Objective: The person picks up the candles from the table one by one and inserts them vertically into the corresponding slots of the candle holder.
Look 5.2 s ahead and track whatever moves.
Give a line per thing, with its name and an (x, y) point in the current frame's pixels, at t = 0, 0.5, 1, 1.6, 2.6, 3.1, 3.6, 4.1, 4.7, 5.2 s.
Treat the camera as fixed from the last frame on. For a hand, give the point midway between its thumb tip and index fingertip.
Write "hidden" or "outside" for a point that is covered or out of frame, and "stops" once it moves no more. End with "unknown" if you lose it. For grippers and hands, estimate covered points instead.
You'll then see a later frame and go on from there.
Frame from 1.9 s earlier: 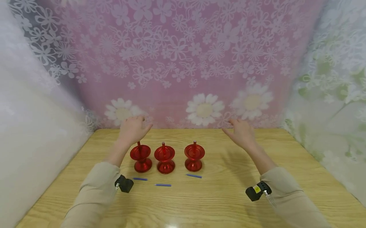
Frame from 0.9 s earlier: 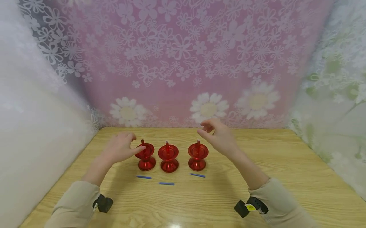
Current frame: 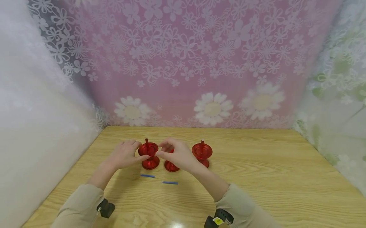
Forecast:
thin blue candle: (148, 176) (148, 176) (148, 176) (148, 176) (148, 176) (147, 176) (147, 175) (151, 172) (144, 152) (145, 140)
right hand: (162, 150) (158, 157) (154, 164) (152, 168) (152, 176) (154, 177) (151, 176) (155, 173) (149, 156) (148, 142)

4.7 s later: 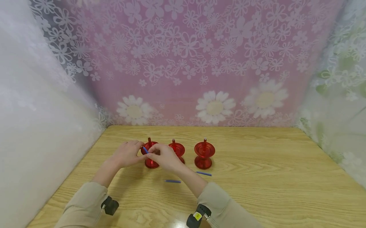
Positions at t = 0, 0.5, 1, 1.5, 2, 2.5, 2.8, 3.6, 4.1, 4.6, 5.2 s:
thin blue candle: (147, 151) (148, 139) (150, 134) stops
left hand: (150, 152) (151, 152) (151, 152) (151, 153) (151, 153) (151, 152) (151, 152) (151, 153) (150, 152) (162, 155) (172, 157)
right hand: (152, 155) (151, 141) (152, 133) (152, 131) (151, 134) (152, 136) (151, 137) (151, 136) (154, 131) (167, 136) (179, 149)

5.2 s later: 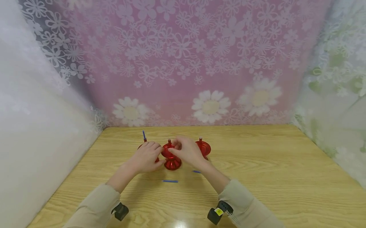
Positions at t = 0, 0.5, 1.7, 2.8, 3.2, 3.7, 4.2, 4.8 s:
thin blue candle: (170, 181) (170, 181) (170, 181) (170, 180) (169, 180) (173, 180) (177, 172) (174, 156)
right hand: (175, 148) (177, 162) (174, 174) (175, 180) (175, 180) (178, 180) (181, 173) (179, 159)

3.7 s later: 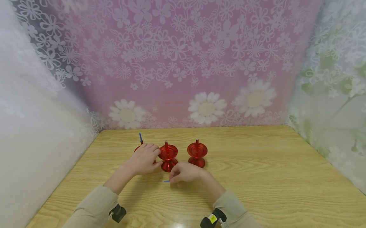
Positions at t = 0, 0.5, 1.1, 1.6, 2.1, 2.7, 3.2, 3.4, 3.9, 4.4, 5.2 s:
thin blue candle: (170, 181) (174, 173) (171, 158) (172, 148) (172, 141) (168, 136) stops
right hand: (174, 181) (178, 174) (175, 160) (175, 150) (175, 141) (171, 136) (170, 136) (170, 136) stops

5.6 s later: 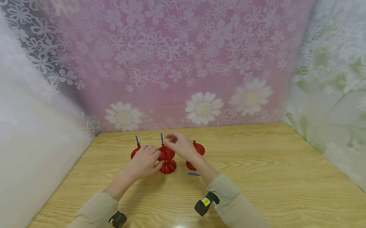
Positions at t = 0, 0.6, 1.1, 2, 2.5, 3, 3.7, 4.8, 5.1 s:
thin blue candle: (195, 174) (195, 174) (195, 174) (195, 174) (195, 174) (195, 175) (197, 174) (215, 163) (218, 155)
left hand: (164, 161) (180, 160) (190, 157) stops
right hand: (169, 140) (193, 140) (211, 143) (205, 166) (201, 173) (201, 175) (203, 175) (219, 164) (223, 156)

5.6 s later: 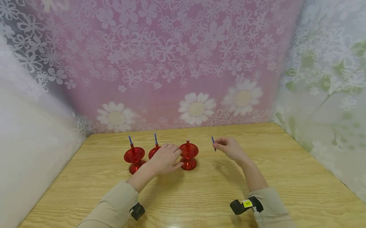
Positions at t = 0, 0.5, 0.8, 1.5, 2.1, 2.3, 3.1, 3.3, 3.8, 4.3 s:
thin blue candle: (214, 144) (210, 135) (203, 132) (191, 132) (189, 134) stops
right hand: (217, 145) (213, 136) (206, 134) (194, 134) (192, 135) stops

